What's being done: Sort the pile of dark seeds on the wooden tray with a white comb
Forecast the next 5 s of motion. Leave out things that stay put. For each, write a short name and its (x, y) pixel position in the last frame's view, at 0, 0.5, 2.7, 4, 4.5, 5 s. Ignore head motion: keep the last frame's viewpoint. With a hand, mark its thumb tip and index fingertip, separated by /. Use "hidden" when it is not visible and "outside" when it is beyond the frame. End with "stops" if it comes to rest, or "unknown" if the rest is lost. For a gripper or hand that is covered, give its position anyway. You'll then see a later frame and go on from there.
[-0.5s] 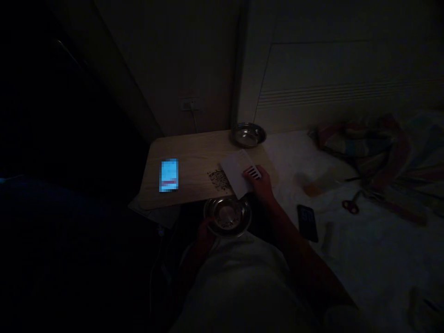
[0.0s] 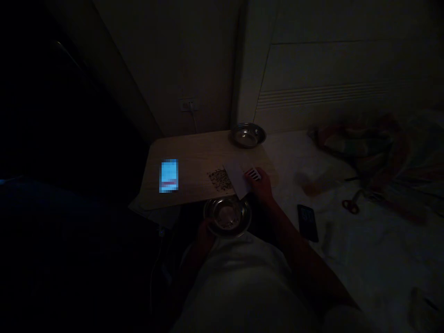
white slotted plastic comb: (241, 177) (238, 176) (251, 173) (255, 171) (263, 168) (262, 166)
right hand: (246, 175)/(249, 176) (242, 176)/(245, 176) (255, 173)/(258, 173) (259, 170)/(262, 171) (270, 169)/(271, 169) (267, 169)/(267, 168)

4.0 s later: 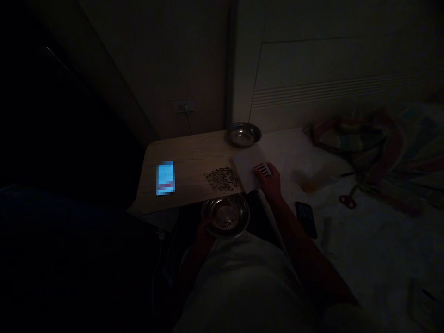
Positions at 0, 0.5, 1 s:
right hand: (255, 170)/(258, 170) (266, 168)/(267, 168) (263, 168)/(263, 167)

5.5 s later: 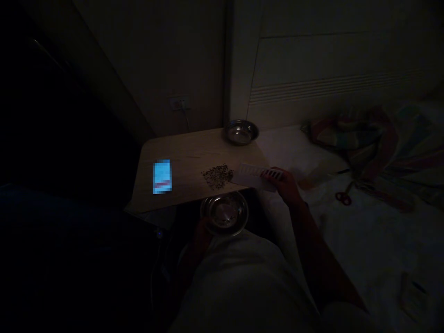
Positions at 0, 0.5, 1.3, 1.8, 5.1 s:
white slotted plastic comb: (257, 176) (265, 178) (264, 181) (260, 187) (261, 176)
left hand: (215, 224)/(213, 221) (218, 217)/(219, 210) stops
right hand: (264, 176)/(265, 176) (273, 179)/(274, 178) (271, 183)/(271, 181) (269, 187)/(269, 186) (266, 178)/(267, 176)

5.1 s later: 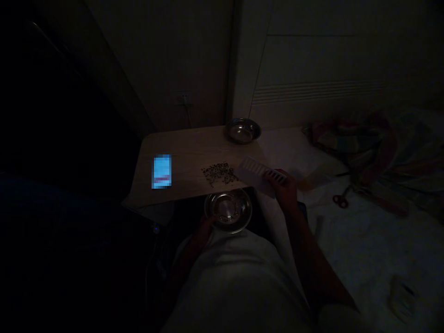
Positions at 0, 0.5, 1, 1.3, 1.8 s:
white slotted plastic comb: (261, 175) (252, 176) (257, 175) (260, 176) (258, 182)
right hand: (266, 177)/(267, 176) (258, 178)/(257, 176) (263, 177)/(262, 175) (266, 178)/(266, 178) (264, 183)/(265, 182)

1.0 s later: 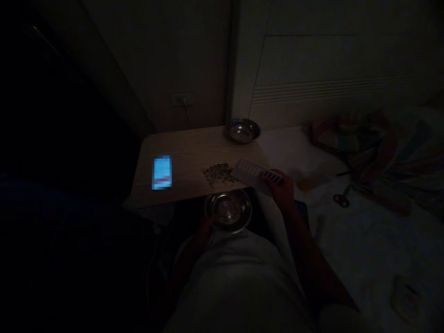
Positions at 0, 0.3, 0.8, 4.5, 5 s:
white slotted plastic comb: (257, 175) (260, 176) (258, 182) (248, 180) (230, 178)
right hand: (263, 177)/(263, 175) (266, 178)/(266, 178) (264, 183)/(265, 182) (256, 182)/(257, 182) (238, 178)/(240, 176)

